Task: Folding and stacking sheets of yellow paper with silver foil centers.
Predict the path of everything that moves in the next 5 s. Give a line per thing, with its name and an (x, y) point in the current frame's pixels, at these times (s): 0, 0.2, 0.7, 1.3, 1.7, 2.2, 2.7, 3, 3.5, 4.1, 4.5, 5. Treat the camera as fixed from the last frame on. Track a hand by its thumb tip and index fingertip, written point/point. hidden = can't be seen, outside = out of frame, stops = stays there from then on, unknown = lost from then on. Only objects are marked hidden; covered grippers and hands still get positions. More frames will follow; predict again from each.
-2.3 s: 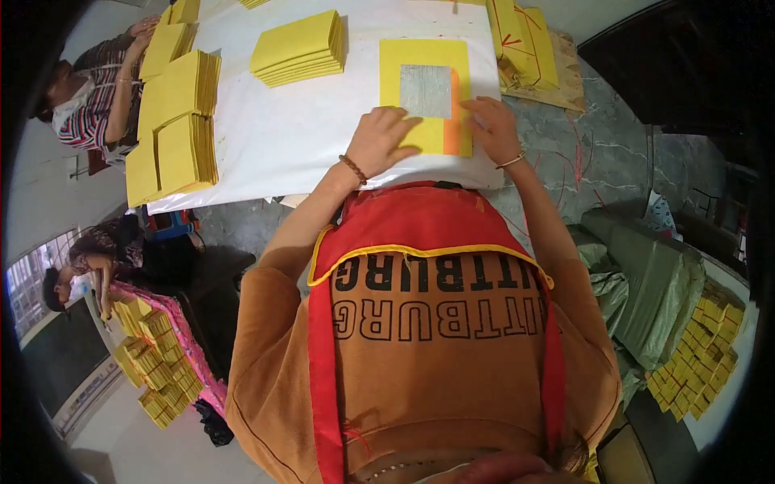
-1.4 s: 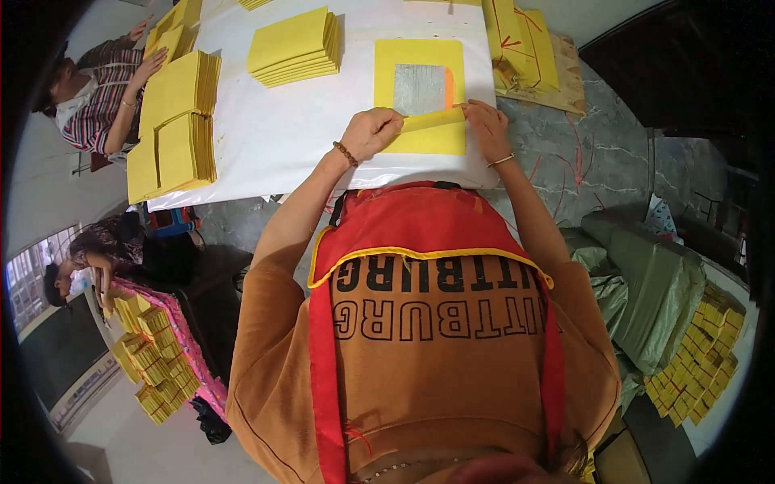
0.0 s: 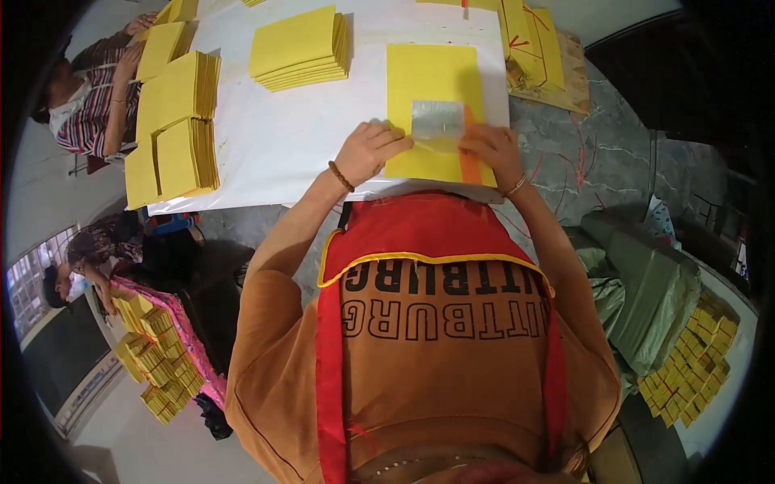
yellow paper sheets with silver foil: (438, 131) (440, 123) (434, 114) (436, 114) (437, 112) (430, 110) (292, 29) (304, 38) (307, 45) (294, 39) stops
yellow paper sheets with silver foil: (434, 75) (434, 75) (434, 75) (434, 75) (434, 75) (434, 75) (434, 75) (434, 75) (434, 75) (434, 75) (431, 104) (430, 103)
left hand: (391, 149)/(408, 138) (400, 133)/(397, 131) (400, 118)/(386, 121) (452, 129)/(451, 100) (451, 132)/(450, 104) (440, 132)/(454, 108) (277, 51)/(295, 23) (286, 60)/(307, 33) (297, 73)/(313, 43) (368, 118)/(381, 83) (422, 156)/(422, 145) (419, 141)/(417, 139)
right hand: (474, 149)/(470, 136) (463, 149)/(467, 138) (467, 129)/(471, 116) (466, 128)/(472, 116) (447, 148)/(457, 118) (498, 117)/(495, 100) (495, 123)/(491, 112) (487, 128)/(486, 117) (489, 129)/(488, 118) (472, 133)/(471, 123) (474, 131)/(472, 123) (474, 126)/(471, 120)

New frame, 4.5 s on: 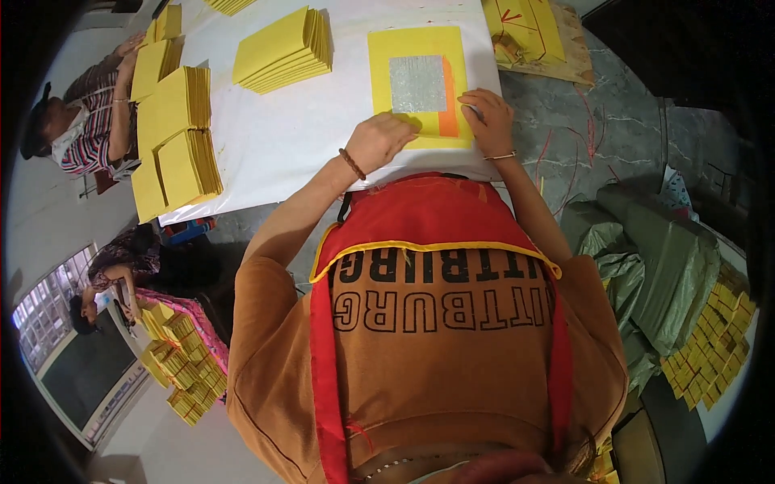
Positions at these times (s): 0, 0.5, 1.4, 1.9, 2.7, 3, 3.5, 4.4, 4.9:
yellow paper sheets with silver foil: (419, 87) (418, 87) (418, 88) (417, 87) (419, 85) (419, 89) (425, 113) (423, 105) (424, 104)
left hand: (413, 140)/(413, 129) (408, 125)/(407, 123) (403, 116)/(405, 119) (422, 138)/(434, 107) (411, 118)/(418, 103) (401, 123)/(402, 92) (379, 131)/(395, 124) (389, 118)/(368, 90) (409, 116)/(407, 81)
right hand: (466, 108)/(462, 101) (466, 104)/(462, 98) (461, 118)/(465, 107) (462, 115)/(466, 104) (465, 115)/(467, 101) (460, 110)/(467, 98) (471, 129)/(462, 114) (458, 119)/(465, 95) (457, 114)/(463, 94)

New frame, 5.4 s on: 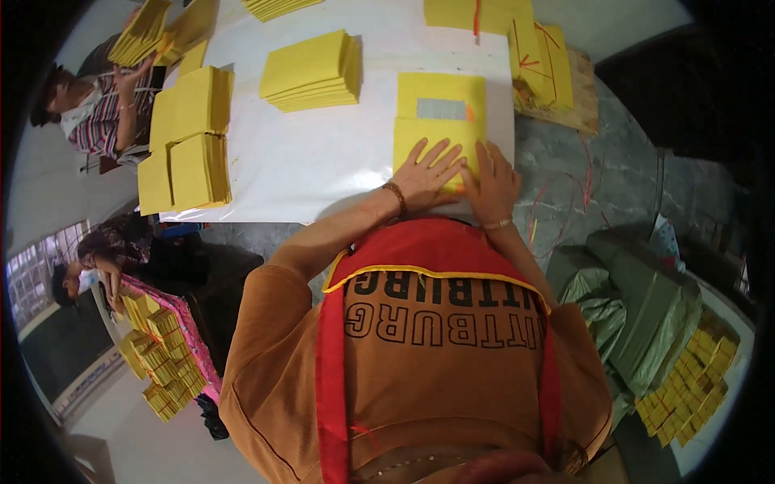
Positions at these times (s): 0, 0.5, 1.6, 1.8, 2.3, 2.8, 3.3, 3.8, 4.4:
yellow paper sheets with silver foil: (436, 150) (440, 148) (312, 61) (319, 64) (314, 61) (303, 59) stops
yellow paper sheets with silver foil: (441, 105) (441, 105) (441, 105) (441, 105) (441, 105) (441, 105) (444, 127) (445, 141) (447, 137)
left hand: (454, 196)/(462, 160) (443, 185)/(453, 158) (302, 80)/(315, 56) (312, 91)/(322, 63) (311, 102)/(317, 62) (391, 152)/(408, 126) (416, 164)/(431, 145) (413, 170)/(421, 151) (414, 139)/(405, 142)
right hand: (464, 172)/(477, 145) (455, 182)/(464, 155) (491, 158)/(491, 145) (491, 162)/(492, 148) (491, 154)/(492, 142) (489, 156)/(490, 145) (490, 154)/(491, 138) (474, 167)/(473, 161) (473, 161)/(485, 136)

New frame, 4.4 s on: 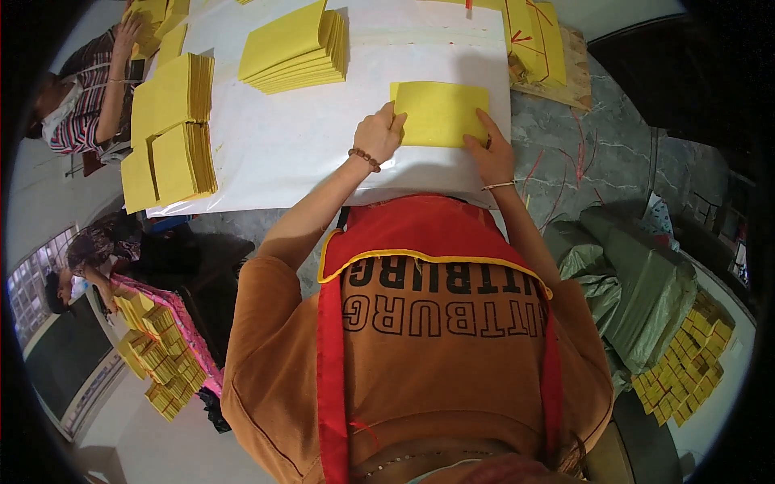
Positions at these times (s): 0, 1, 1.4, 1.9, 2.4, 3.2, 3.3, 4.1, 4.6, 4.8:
yellow paper sheets with silver foil: (441, 114) (440, 114) (441, 114) (437, 115) (257, 27) (282, 42) (283, 41) hidden hidden hidden
left hand: (404, 116)/(394, 119) (454, 155)/(466, 122) (450, 151)/(460, 119) (444, 130)/(461, 108) (272, 37)/(283, 9) (314, 68)/(307, 36) (314, 67)/(307, 37) (306, 58)/(299, 36) (310, 67)/(299, 39) (305, 59)/(298, 35)
right hand: (467, 138)/(478, 112) (464, 136)/(474, 113) (443, 170)/(458, 135) (515, 124)/(506, 112) (496, 114)/(492, 106) (371, 86)/(368, 78) (370, 85)/(367, 78) (342, 81)/(341, 62) (341, 84)/(336, 57) (350, 90)/(350, 72)

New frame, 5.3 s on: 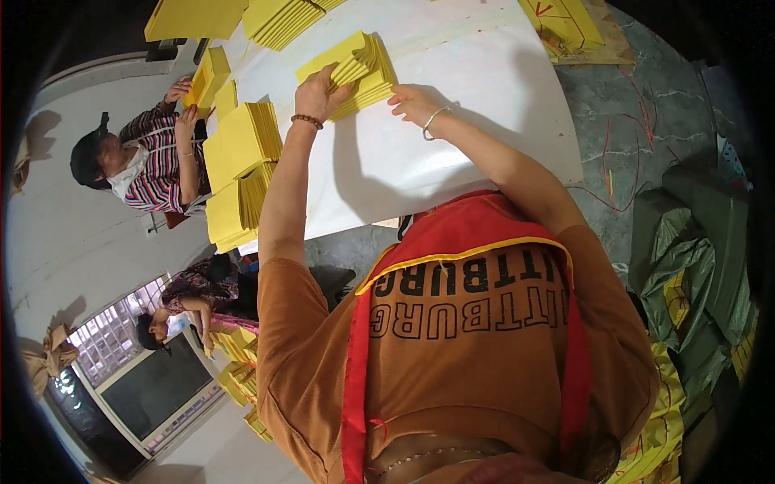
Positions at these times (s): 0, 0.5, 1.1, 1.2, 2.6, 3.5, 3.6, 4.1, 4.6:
stack of folded yellow paper: (349, 75) (356, 68) (348, 80) (349, 80) outside outside outside outside outside
left hand: (352, 85)/(336, 66) (347, 84)/(334, 68) (334, 87)/(343, 88) (334, 90)/(341, 88) (372, 96)/(357, 77) (378, 96)/(369, 78) (372, 107)/(360, 90) (377, 96)/(366, 78) (371, 93)/(365, 78)
right hand: (397, 106)/(393, 88) (363, 67)/(371, 56) (379, 74)/(388, 54) (381, 77)/(390, 54) outside outside outside outside unknown

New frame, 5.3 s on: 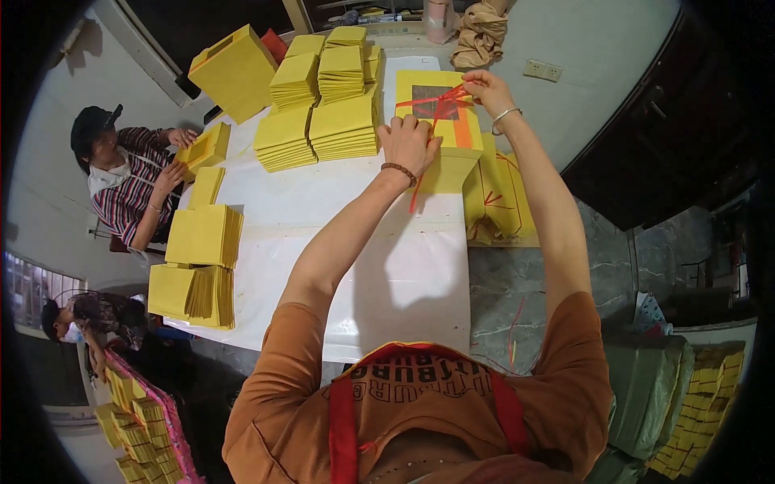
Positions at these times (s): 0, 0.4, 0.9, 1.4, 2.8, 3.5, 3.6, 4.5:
red ribbon: (446, 98) (446, 96) (444, 88) (469, 73) (429, 230) (423, 222) stops
thick bundle of yellow foil paper: (438, 127) (438, 127) (438, 127) (438, 127) (438, 127) (437, 135) (441, 136) (450, 146)
left hand: (440, 141)/(428, 130) (433, 99)/(424, 96) (415, 43)/(419, 53) (433, 60)/(434, 47) (394, 185)/(389, 175) (389, 134)/(414, 146) (396, 130)/(420, 138) (393, 150)/(419, 153)
right hand: (462, 83)/(461, 76) (474, 75)/(469, 75) (458, 107)/(466, 86) (490, 71)/(487, 66) (488, 240)/(476, 218) (469, 154)/(459, 153) (470, 154)/(461, 154) (494, 176)/(484, 170)

